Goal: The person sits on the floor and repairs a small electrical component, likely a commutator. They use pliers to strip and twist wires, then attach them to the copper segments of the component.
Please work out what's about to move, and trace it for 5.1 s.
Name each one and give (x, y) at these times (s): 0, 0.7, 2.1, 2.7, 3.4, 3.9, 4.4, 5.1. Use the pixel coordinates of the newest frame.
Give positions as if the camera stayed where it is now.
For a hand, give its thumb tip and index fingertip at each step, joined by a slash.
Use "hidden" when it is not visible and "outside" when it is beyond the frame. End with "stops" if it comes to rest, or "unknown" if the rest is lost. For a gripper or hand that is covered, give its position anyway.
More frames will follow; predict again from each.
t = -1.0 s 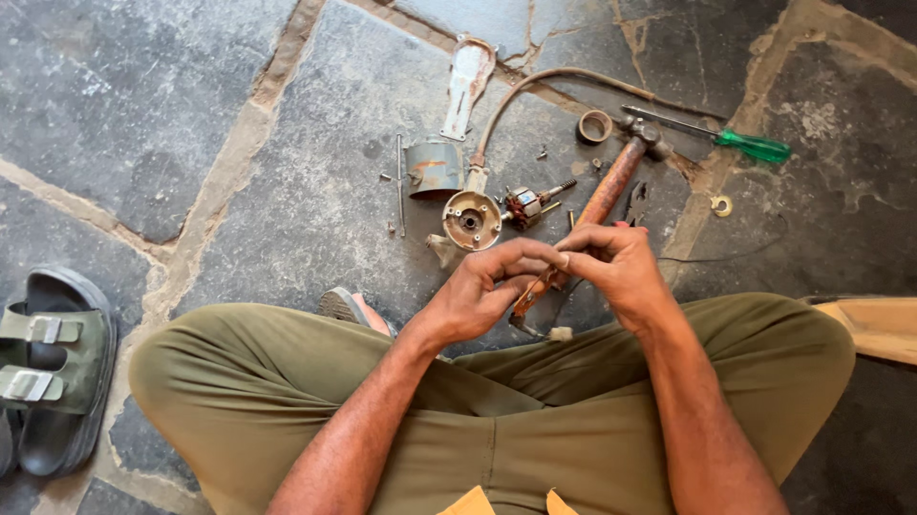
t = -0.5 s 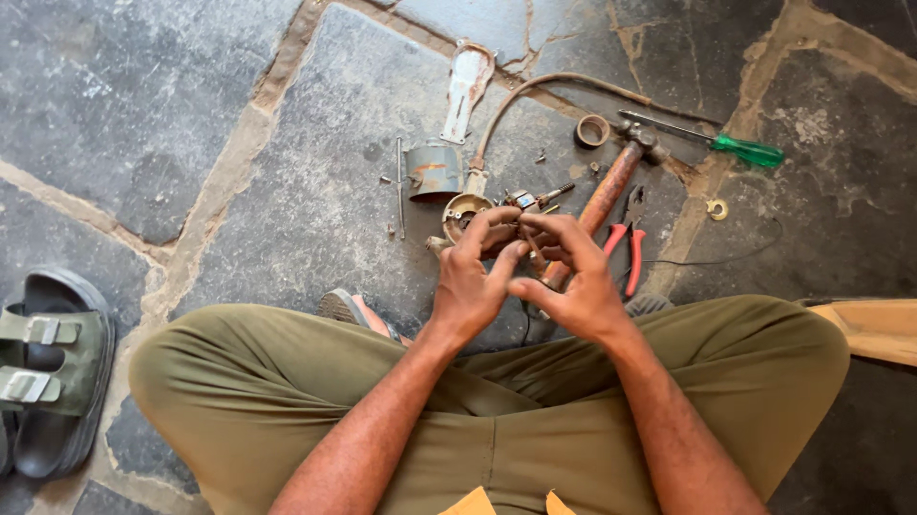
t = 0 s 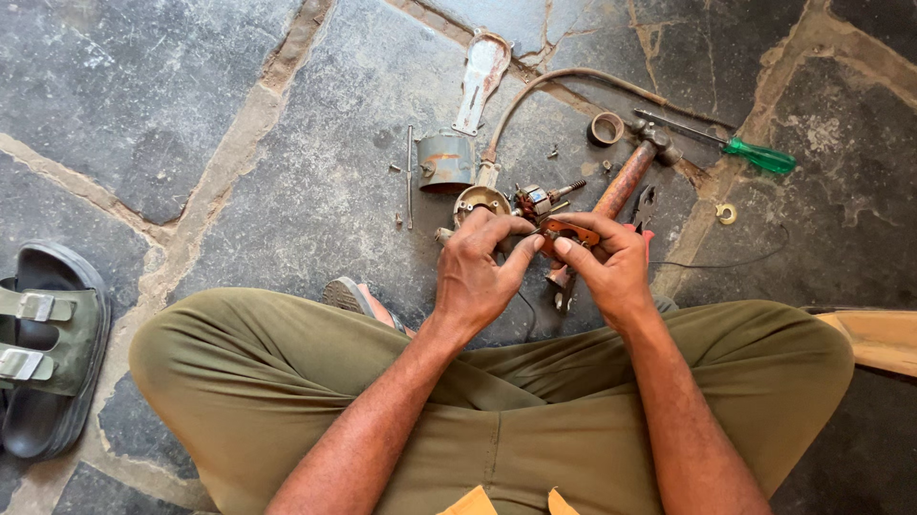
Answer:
orange brush holder plate with wires: (562, 237) (557, 234) (539, 238) (543, 241) (541, 241) (544, 237) (545, 234) (542, 229)
left hand: (534, 242)/(525, 230) (536, 242)/(531, 211) (519, 235)/(507, 206) (532, 232)/(518, 211) (526, 232)/(515, 206) (533, 233)/(520, 199) (531, 231)/(519, 201) (514, 219)/(524, 208)
right hand: (560, 242)/(557, 218) (558, 237)/(548, 230) (558, 237)/(541, 226) (576, 234)/(531, 223) (616, 203)/(529, 219) (572, 233)/(540, 216) (582, 226)/(541, 211) (571, 234)/(541, 213)

